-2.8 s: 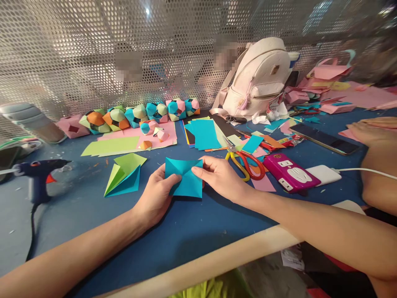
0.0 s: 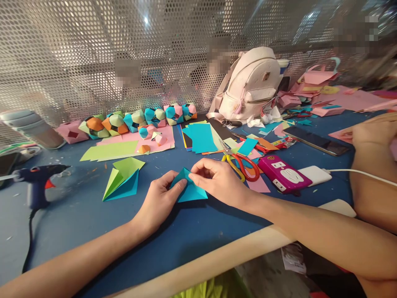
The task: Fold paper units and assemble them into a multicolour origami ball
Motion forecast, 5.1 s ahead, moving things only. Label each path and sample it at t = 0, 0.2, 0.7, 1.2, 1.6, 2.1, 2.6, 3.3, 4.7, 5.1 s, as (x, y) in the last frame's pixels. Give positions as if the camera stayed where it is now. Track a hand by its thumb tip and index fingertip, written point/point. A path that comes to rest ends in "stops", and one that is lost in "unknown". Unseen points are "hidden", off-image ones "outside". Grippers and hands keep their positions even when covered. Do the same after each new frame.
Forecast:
blue origami paper: (189, 187) (189, 187) (187, 192) (187, 194) (188, 195) (189, 197) (188, 197) (191, 195) (191, 200) (191, 201)
left hand: (190, 180)/(185, 190) (190, 180)/(188, 187) (188, 181)/(185, 185) (188, 184)/(183, 187) (187, 185)/(186, 186) (192, 188)/(187, 186) (191, 187)/(186, 187) (191, 184)/(195, 186) (190, 191)/(193, 191) (191, 192)/(192, 194)
right hand: (190, 176)/(195, 179) (191, 177)/(195, 181) (193, 182)/(195, 183) (193, 184)/(193, 185) (197, 182)/(189, 187) (198, 185)/(190, 192) (192, 185)/(190, 186) (195, 184)/(197, 191) (193, 186)/(193, 191) (195, 187)/(194, 195)

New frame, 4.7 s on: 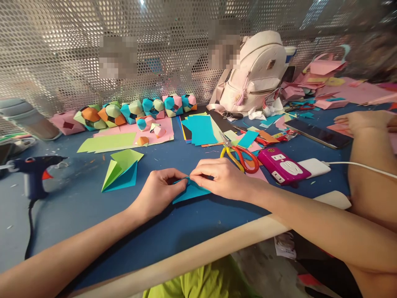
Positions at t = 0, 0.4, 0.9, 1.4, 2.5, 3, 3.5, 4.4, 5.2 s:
blue origami paper: (190, 190) (190, 192) (190, 188) (190, 188) (189, 193) (191, 186) (188, 182) (182, 185) (185, 183)
left hand: (189, 182)/(192, 183) (190, 183)/(191, 185) (187, 180)/(186, 186) (188, 180)/(186, 183) (189, 178)/(187, 184) (190, 180)/(189, 181) (184, 177)/(179, 181) (180, 177)/(170, 179) (180, 178)/(172, 180)
right hand: (192, 177)/(192, 183) (194, 178)/(193, 186) (193, 175)/(195, 180) (195, 174)/(191, 179) (193, 175)/(195, 181) (197, 170)/(200, 179) (192, 174)/(193, 174) (190, 171)/(191, 177) (185, 174)/(180, 169)

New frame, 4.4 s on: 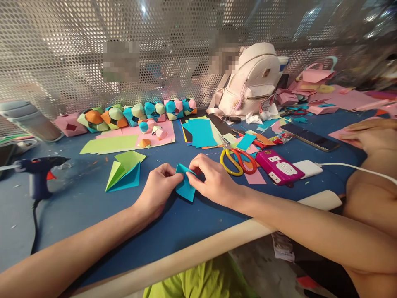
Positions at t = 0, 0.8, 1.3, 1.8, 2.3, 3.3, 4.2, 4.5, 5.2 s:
blue origami paper: (185, 184) (188, 183) (189, 183) (189, 186) (192, 191) (192, 183) stops
left hand: (183, 177)/(174, 179) (183, 178)/(175, 180) (187, 176)/(182, 176) (190, 177)/(182, 179) (190, 181)/(182, 184) (190, 175)/(186, 178) (188, 173)/(188, 176) (187, 172)/(186, 177) (189, 177)/(190, 174)
right hand: (193, 171)/(194, 177) (187, 174)/(183, 169) (189, 173)/(186, 174) (188, 173)/(187, 174) (188, 173)/(191, 178) (192, 171)/(194, 179) (190, 173)/(193, 176) (190, 175)/(193, 177) (192, 176)/(195, 179)

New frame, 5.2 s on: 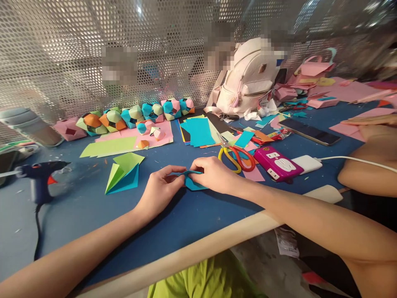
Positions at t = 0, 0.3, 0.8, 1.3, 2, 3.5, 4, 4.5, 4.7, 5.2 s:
blue origami paper: (192, 180) (188, 178) (182, 168) (184, 172) (182, 178) (185, 175) (183, 180) stops
left hand: (186, 177)/(188, 174) (184, 174)/(184, 175) (181, 168)/(174, 173) (189, 173)/(185, 172) (191, 173)/(187, 178) (190, 173)/(185, 179) (190, 173)/(183, 181) stops
right hand: (190, 175)/(193, 178) (188, 173)/(191, 176) (186, 165)/(189, 166) (189, 170)/(202, 173) (193, 171)/(187, 176) (194, 153)/(189, 163) (182, 174)/(186, 174) (185, 172)/(189, 174) (189, 168)/(190, 173) (192, 171)/(186, 177)

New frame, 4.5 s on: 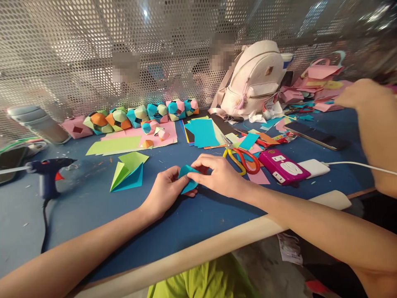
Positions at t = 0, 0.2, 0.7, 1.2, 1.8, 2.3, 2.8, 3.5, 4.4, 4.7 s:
blue origami paper: (188, 180) (190, 180) (188, 180) (188, 179) (191, 177) (190, 178) (190, 178) (189, 174) stops
left hand: (196, 175)/(190, 181) (196, 175)/(190, 182) (195, 174)/(187, 182) (193, 173)/(191, 179) (191, 173)/(188, 172) (188, 170)/(187, 172) (184, 169)/(190, 168) (183, 167)/(184, 172) (187, 167)/(187, 171) (191, 171)/(189, 175)

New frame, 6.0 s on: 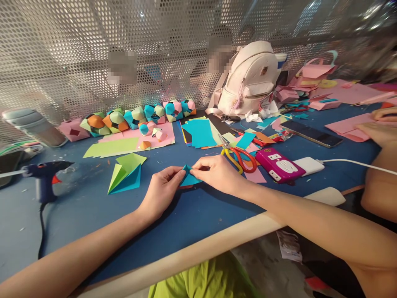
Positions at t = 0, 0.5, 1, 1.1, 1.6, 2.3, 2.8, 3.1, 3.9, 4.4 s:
left hand: (188, 170)/(191, 172) (186, 170)/(188, 175) (185, 169)/(186, 178) (185, 169)/(186, 178) (186, 171)/(187, 179) (187, 172)/(186, 180) (194, 174)/(197, 174) (194, 175)/(196, 175) (191, 179)/(195, 177) (188, 172)/(185, 177)
right hand: (192, 171)/(194, 176) (191, 168)/(189, 176) (191, 169)/(189, 175) (190, 169)/(188, 174) (189, 169)/(188, 175) (187, 171)/(185, 173) (194, 164)/(195, 171) (192, 166)/(193, 173) (191, 172)/(188, 176) (188, 175)/(187, 172)

